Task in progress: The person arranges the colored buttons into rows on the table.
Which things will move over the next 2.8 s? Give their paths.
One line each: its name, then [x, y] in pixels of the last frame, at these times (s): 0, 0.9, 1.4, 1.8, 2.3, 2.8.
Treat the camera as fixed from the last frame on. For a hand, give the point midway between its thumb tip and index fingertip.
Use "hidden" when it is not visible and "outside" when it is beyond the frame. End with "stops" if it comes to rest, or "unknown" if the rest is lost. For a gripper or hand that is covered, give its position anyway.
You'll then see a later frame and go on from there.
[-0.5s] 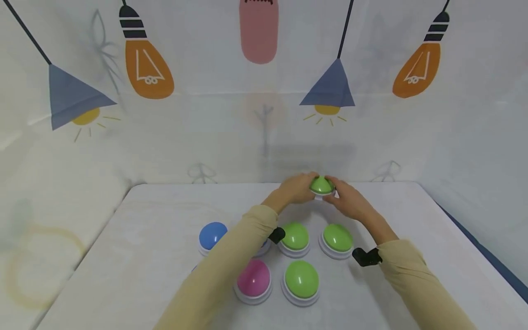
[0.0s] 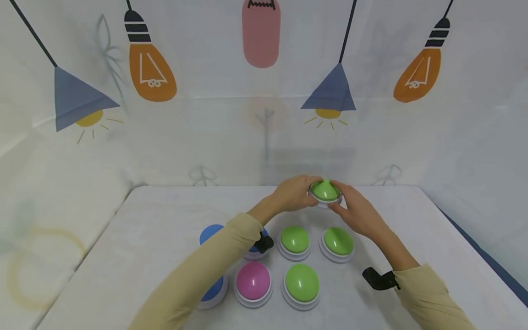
green dome button with white base: [325, 192] [340, 237] [347, 268] [350, 287] [350, 294] [348, 294]
left hand: [323, 193] [337, 238] [344, 271] [349, 291] [344, 298] [340, 299]
right hand: [335, 195] [349, 242] [355, 275] [358, 295] [353, 300] [351, 302]

